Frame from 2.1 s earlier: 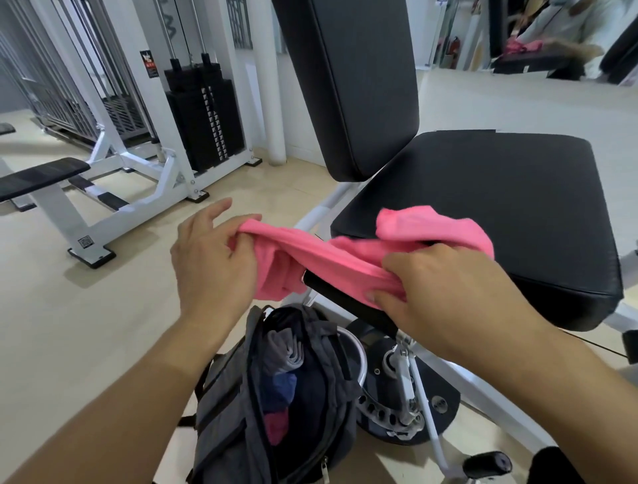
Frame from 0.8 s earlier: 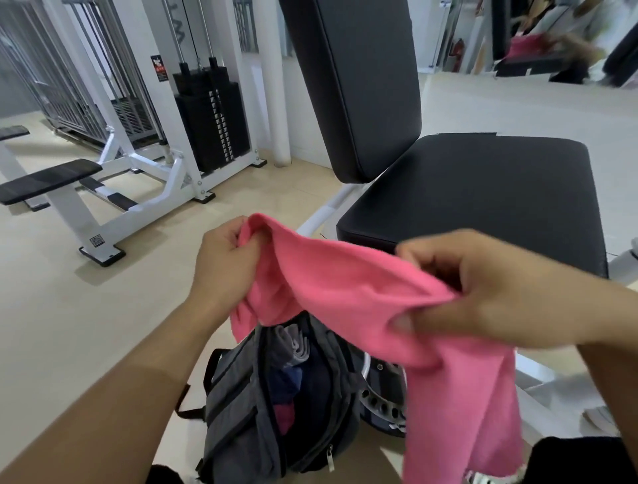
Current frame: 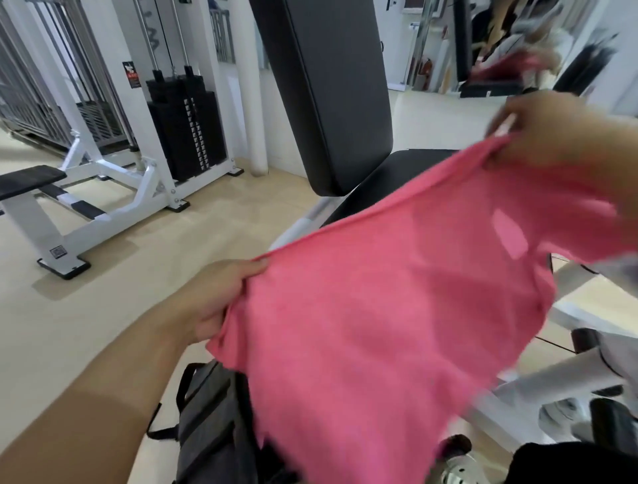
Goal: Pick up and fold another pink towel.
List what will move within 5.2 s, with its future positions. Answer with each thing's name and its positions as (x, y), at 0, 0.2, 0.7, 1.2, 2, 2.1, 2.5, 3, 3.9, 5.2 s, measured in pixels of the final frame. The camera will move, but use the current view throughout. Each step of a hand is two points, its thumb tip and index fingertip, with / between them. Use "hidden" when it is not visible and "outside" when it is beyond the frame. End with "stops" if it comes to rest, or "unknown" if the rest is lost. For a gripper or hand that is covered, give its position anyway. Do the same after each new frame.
pink towel: (399, 299) (373, 280) (375, 292) (373, 285) (337, 341) (329, 337) (334, 328) (321, 331) (328, 334) (319, 340)
left hand: (272, 268)/(287, 278) (258, 260)/(257, 288) (261, 286)/(253, 309) (223, 276)/(236, 284) (280, 239)/(296, 263) (288, 246)/(294, 261) (273, 269)/(282, 264) (253, 252)/(266, 253) (263, 262)/(286, 266) (244, 275)/(257, 275)
right hand: (482, 154)/(482, 138) (417, 200)/(421, 170) (444, 190)/(466, 184) (421, 193)/(453, 202) (287, 262)/(285, 243) (285, 263)/(280, 256) (283, 256)/(279, 242) (277, 261)/(280, 264) (278, 269)/(269, 259) (270, 284)/(269, 272)

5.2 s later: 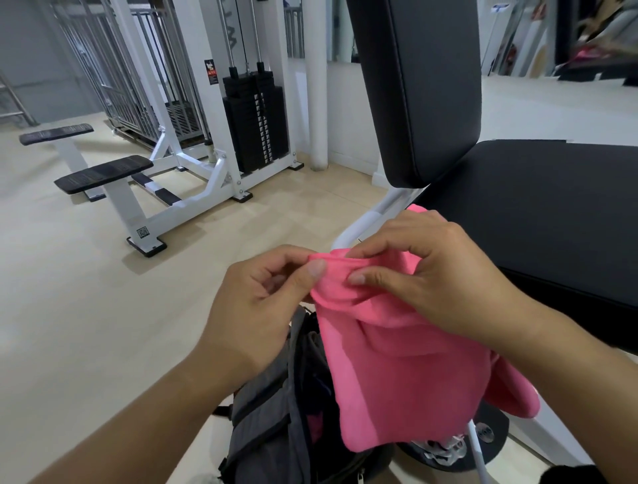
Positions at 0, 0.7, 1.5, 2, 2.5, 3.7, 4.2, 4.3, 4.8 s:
pink towel: (404, 349) (200, 395) (292, 359) (292, 372) (380, 428) (338, 434) (321, 419) (318, 409) (326, 415)
left hand: (321, 265)/(334, 266) (73, 206)/(86, 209) (152, 251)/(169, 257) (159, 255)/(179, 262) (206, 268)/(221, 285) (337, 316)/(365, 328) (309, 298)/(322, 305) (299, 289)/(307, 295) (327, 318)/(333, 320)
right hand: (348, 277)/(347, 264) outside/(225, 442) (382, 339)/(375, 335) (401, 320)/(395, 323) (461, 393)/(433, 359) (347, 355)/(354, 342) (377, 389)/(386, 357) (381, 367)/(388, 347) (356, 376)/(378, 360)

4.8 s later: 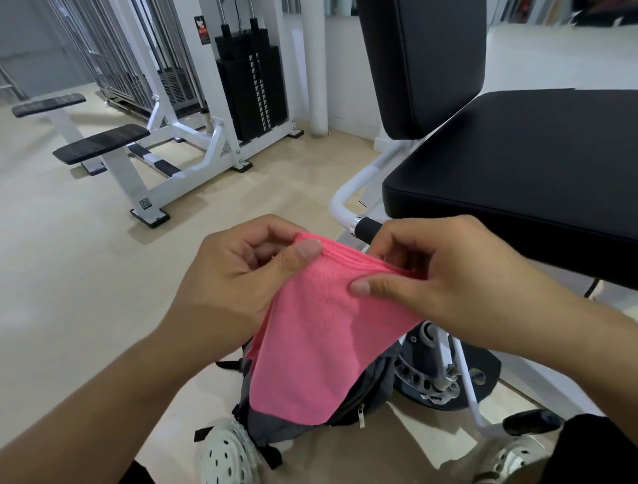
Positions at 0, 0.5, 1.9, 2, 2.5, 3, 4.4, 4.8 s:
pink towel: (321, 329) (262, 376) (305, 330) (303, 327) (288, 310) (298, 333) (335, 362) (330, 346)
left hand: (320, 244)/(327, 249) (322, 274)/(270, 286) (255, 278)/(277, 270) (252, 272)/(275, 264) (209, 265)/(218, 244) (253, 247)/(260, 267) (343, 304)/(360, 312) (325, 273)/(302, 285)
right hand: (348, 294)/(369, 285) (312, 393)/(292, 382) (311, 361)/(324, 330) (318, 362)/(330, 343) (354, 348)/(373, 340) (341, 349)/(358, 332) (356, 322)/(362, 288) (362, 306)/(397, 313)

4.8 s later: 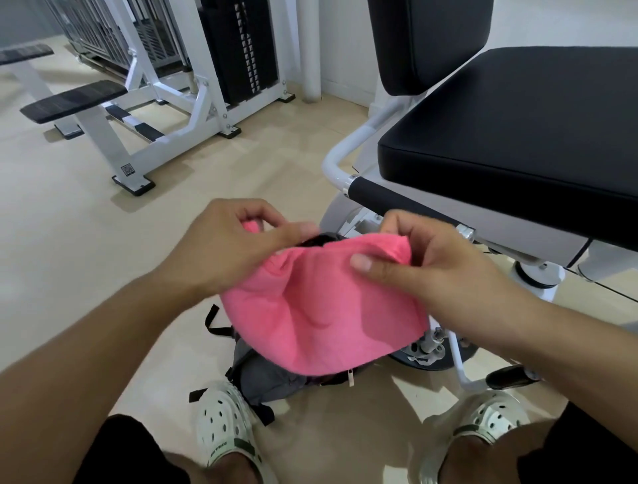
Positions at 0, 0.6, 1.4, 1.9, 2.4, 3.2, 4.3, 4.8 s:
pink towel: (321, 302) (294, 285) (326, 311) (341, 328) (347, 336) (333, 326) (326, 301) (320, 310)
left hand: (317, 228)/(292, 244) (226, 247)/(174, 246) (308, 277)/(306, 275) (332, 288)/(324, 274) (308, 281)/(334, 258) (329, 245)/(348, 284) (329, 252)/(350, 254) (327, 287)/(337, 276)
right hand: (355, 260)/(390, 268) (374, 282)/(363, 270) (362, 261)/(345, 285) (339, 284)/(330, 305) (325, 317)/(317, 292) (339, 273)/(346, 261) (339, 278)/(344, 255) (332, 318)/(334, 269)

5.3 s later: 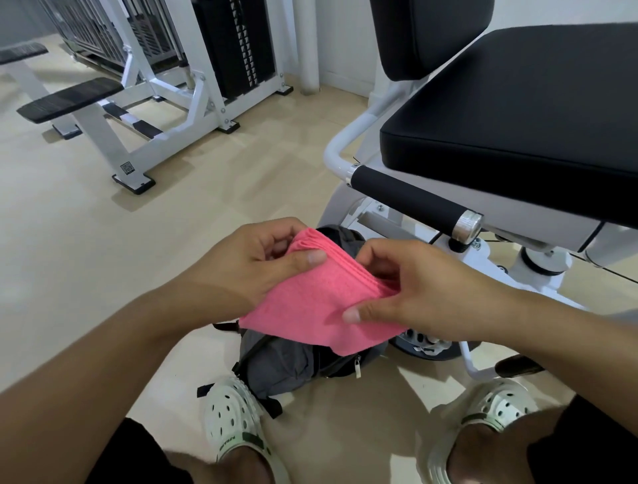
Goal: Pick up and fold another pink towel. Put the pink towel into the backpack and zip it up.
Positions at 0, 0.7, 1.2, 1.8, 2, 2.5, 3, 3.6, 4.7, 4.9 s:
pink towel: (321, 297) hidden (308, 276) (354, 296) (358, 288) (331, 335) (342, 268) (312, 261) (309, 287) (309, 287)
gray backpack: (299, 351) (299, 351) (299, 351) (299, 351) (299, 351) (299, 351) (302, 316) (301, 311) (301, 317) (303, 319)
left hand: (323, 256)/(326, 258) (299, 207)/(333, 258) (330, 326)/(308, 231) (354, 287)/(363, 283) (330, 286)/(320, 245) (328, 290)/(313, 287) (300, 257)/(283, 241) (296, 266)/(297, 264) (325, 284)/(308, 283) (330, 287)/(316, 287)
right hand: (341, 319)/(356, 289) (368, 225)/(355, 209) (353, 295)/(354, 260) (325, 330)/(319, 282) (352, 308)/(329, 270) (329, 312)/(326, 309) (370, 255)/(367, 254) (332, 270)/(340, 250) (359, 285)/(391, 273) (370, 298)/(394, 297)

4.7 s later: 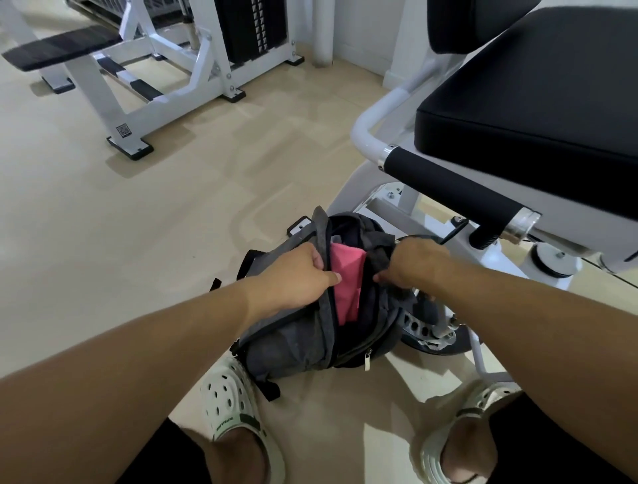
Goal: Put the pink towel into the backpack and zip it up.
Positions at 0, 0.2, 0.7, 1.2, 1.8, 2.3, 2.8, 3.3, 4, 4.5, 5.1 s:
gray backpack: (319, 309) (321, 312) (310, 306) (292, 325) (270, 308) (267, 304) (271, 306) (283, 318) (282, 305) (282, 303) (302, 316)
left hand: (341, 274)/(323, 272) (347, 278)/(331, 277) (334, 256)/(318, 271) (298, 254)/(283, 273) (237, 235)/(239, 239) (235, 237)/(240, 241) (247, 238)/(251, 243) (292, 251)/(286, 265) (323, 275)/(309, 280) (295, 247)/(294, 255) (278, 234)/(273, 244)
right hand: (372, 276)/(406, 266) (382, 290)/(407, 291) (365, 289)/(375, 283) (308, 271)/(307, 267) (320, 349)/(335, 351) (325, 347)/(321, 339) (334, 345)/(330, 346) (322, 292)/(320, 311) (304, 253)/(325, 276) (320, 276)/(327, 269) (301, 271)/(321, 256)

